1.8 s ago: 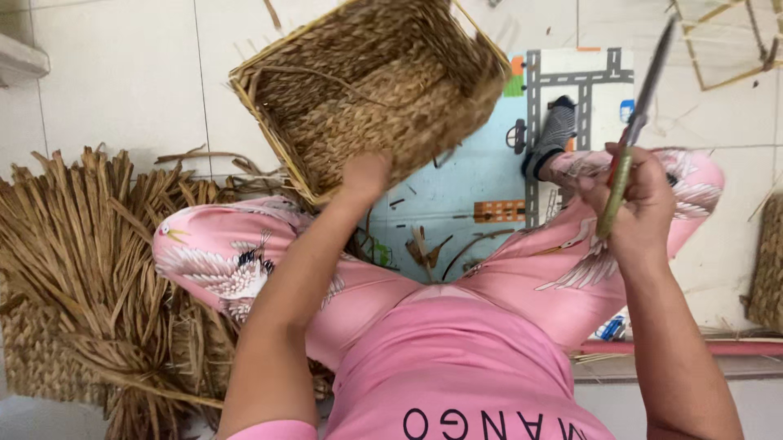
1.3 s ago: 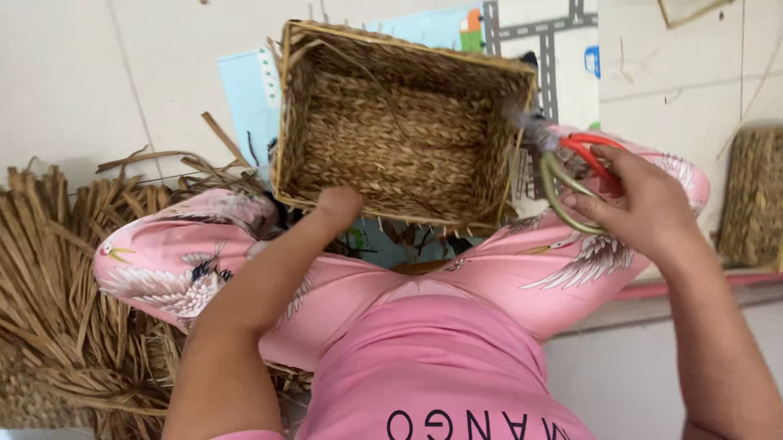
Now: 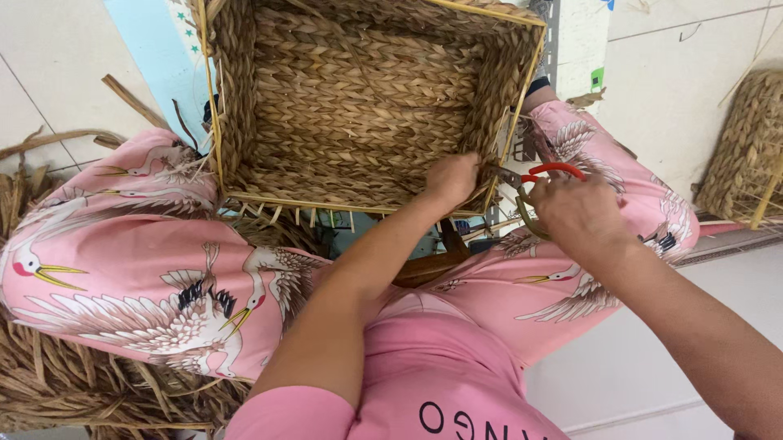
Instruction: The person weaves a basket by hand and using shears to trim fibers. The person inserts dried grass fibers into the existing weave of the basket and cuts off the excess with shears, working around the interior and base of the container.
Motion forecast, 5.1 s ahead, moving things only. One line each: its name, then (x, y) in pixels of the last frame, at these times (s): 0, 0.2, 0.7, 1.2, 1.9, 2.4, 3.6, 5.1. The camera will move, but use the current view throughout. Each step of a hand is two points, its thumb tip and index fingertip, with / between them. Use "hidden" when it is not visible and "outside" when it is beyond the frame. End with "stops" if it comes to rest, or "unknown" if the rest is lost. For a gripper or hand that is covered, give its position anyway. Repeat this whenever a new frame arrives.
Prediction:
woven rectangular basket: (367, 104) (368, 102) (369, 105) (367, 114) (366, 116) (369, 130) (371, 141) (377, 157)
shears with red and green handles: (524, 182) (534, 184) (519, 189) (521, 189) (516, 187) (497, 174) (491, 174) (494, 142)
long dried grass strand: hidden (473, 190) (462, 170) (440, 157) (393, 96) (380, 123) stops
left hand: (476, 169)/(477, 171) (470, 199)/(461, 199) (474, 172)/(469, 167) (451, 168)/(442, 168) (387, 88)/(389, 61) (456, 173)/(458, 175) (447, 173)/(450, 163) (463, 180)/(473, 162)
right hand: (554, 206)/(552, 192) (552, 224)/(568, 186) (546, 217)/(550, 192) (547, 224)/(550, 183) (538, 227)/(546, 181) (516, 198)/(517, 188) (523, 198)/(518, 187) (512, 161)/(505, 138)

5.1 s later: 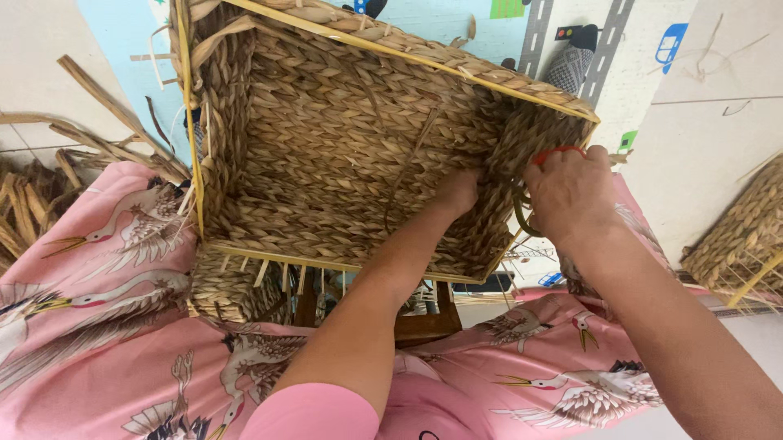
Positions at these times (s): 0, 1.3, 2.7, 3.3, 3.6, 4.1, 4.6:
shears with red and green handles: (526, 181) (542, 179) (500, 199) (492, 192) (504, 195) (509, 211) (515, 209)
left hand: (469, 187)/(484, 169) (475, 179)/(475, 181) (462, 200)/(467, 199) (458, 191)/(463, 181) (448, 193)/(453, 173) (463, 202)/(467, 198) (461, 193)/(477, 179)
right hand: (542, 211)/(540, 179) (572, 204)/(566, 185) (510, 231)/(512, 208) (507, 213)/(509, 210) (526, 215)/(525, 214) (527, 253)/(532, 215) (537, 231)/(533, 217)

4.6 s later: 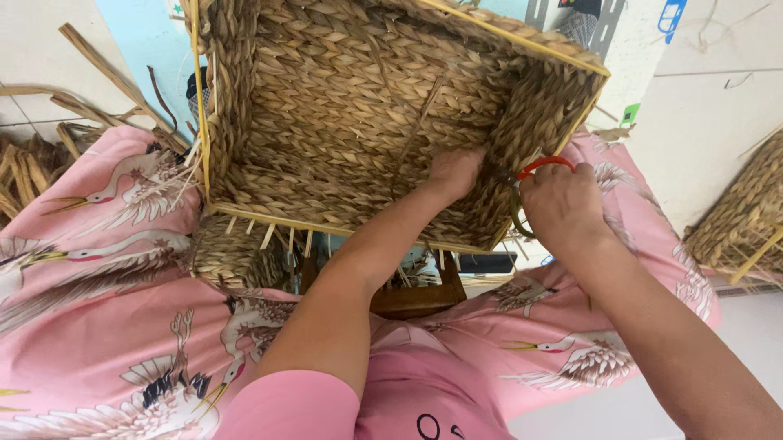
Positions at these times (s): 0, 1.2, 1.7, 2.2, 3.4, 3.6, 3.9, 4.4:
shears with red and green handles: (516, 178) (571, 271) (556, 271) (550, 269) (554, 253) (526, 252) (498, 244) (507, 233)
left hand: (463, 169)/(479, 155) (457, 243)/(464, 221) (510, 206)/(509, 203) (503, 198)/(504, 190) (454, 184)/(465, 175) (458, 195)/(446, 199) (451, 194)/(448, 195) (441, 184)/(433, 188)
right hand: (539, 200)/(535, 187) (574, 336)/(611, 297) (567, 313)/(591, 291) (560, 305)/(575, 286) (556, 310)/(588, 265) (529, 303)/(560, 271) (515, 287)/(532, 259) (523, 275)/(533, 246)

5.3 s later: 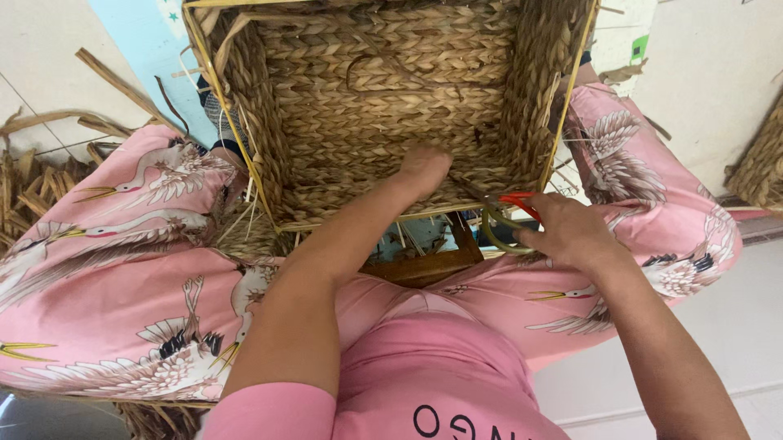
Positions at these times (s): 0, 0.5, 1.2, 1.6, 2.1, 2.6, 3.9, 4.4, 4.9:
woven rectangular basket: (394, 103) (391, 105) (393, 105) (390, 108) (387, 105) (393, 109) (392, 130) (394, 110) (405, 112)
shears with red and green handles: (497, 203) (495, 198) (477, 188) (478, 192) (478, 189) (480, 192) (448, 185) (463, 183) (468, 240)
left hand: (425, 170)/(428, 175) (421, 150)/(439, 144) (410, 164)/(435, 149) (423, 169)/(423, 175) (450, 154)/(437, 175) (423, 167)/(454, 155) (411, 170)/(421, 165) (394, 166)/(410, 152) (421, 193)/(409, 210)
right hand: (522, 237)/(535, 210) (519, 225)/(526, 207) (484, 223)/(509, 189) (501, 220)/(512, 193) (502, 214)/(515, 193) (498, 225)/(518, 196) (455, 213)/(475, 187) (473, 219)/(493, 185) (496, 279)/(508, 241)

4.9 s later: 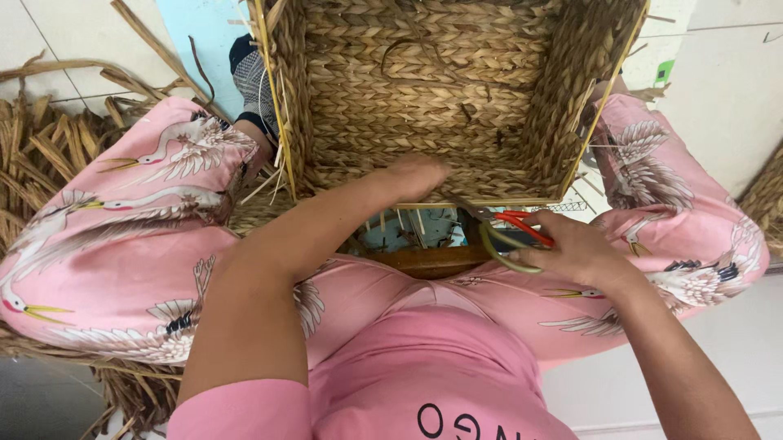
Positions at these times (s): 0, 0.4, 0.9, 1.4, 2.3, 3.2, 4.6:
woven rectangular basket: (438, 86) (435, 79) (435, 87) (436, 103) (441, 105) (450, 94) (459, 83)
shears with red and green handles: (489, 219) (485, 213) (464, 183) (434, 184) (430, 182) (417, 184) (416, 195)
left hand: (444, 171)/(430, 187) (457, 154)/(433, 178) (383, 160)/(389, 157) (386, 163)/(401, 158) (377, 157)/(389, 149) (353, 163)/(352, 165) (351, 160)/(352, 157)
right hand: (516, 259)/(529, 225) (517, 246)/(519, 224) (476, 219)/(497, 187) (452, 209)/(463, 178) (443, 210)/(462, 182) (437, 211)/(451, 179) (439, 218)/(443, 194)

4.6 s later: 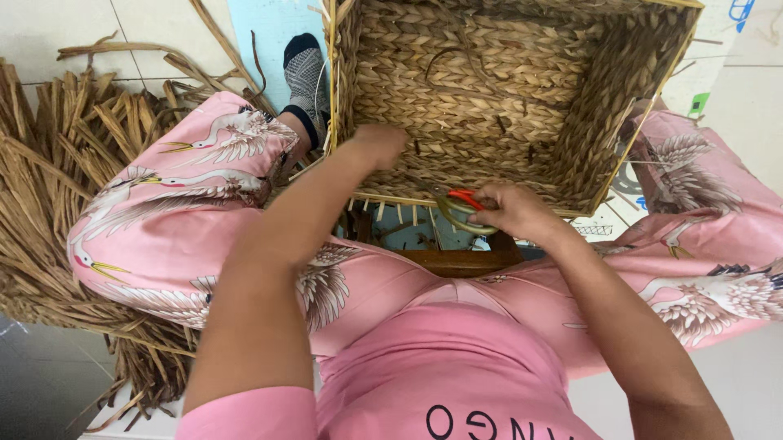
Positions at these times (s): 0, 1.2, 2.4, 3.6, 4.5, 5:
woven rectangular basket: (495, 95) (494, 94) (502, 89) (453, 32) (439, 52) (440, 52)
shears with red and green handles: (449, 198) (412, 196) (449, 176) (590, 52) (643, 192) (641, 187)
left hand: (383, 161)/(384, 159) (350, 169)/(348, 170) (377, 120)/(379, 117) (407, 164)/(408, 165) (597, 134)/(579, 136) (584, 145)/(581, 130)
right hand: (470, 222)/(474, 199) (438, 229)/(443, 196) (457, 199)/(476, 177) (606, 141)/(640, 69) (648, 246)/(686, 223) (640, 246)/(680, 212)

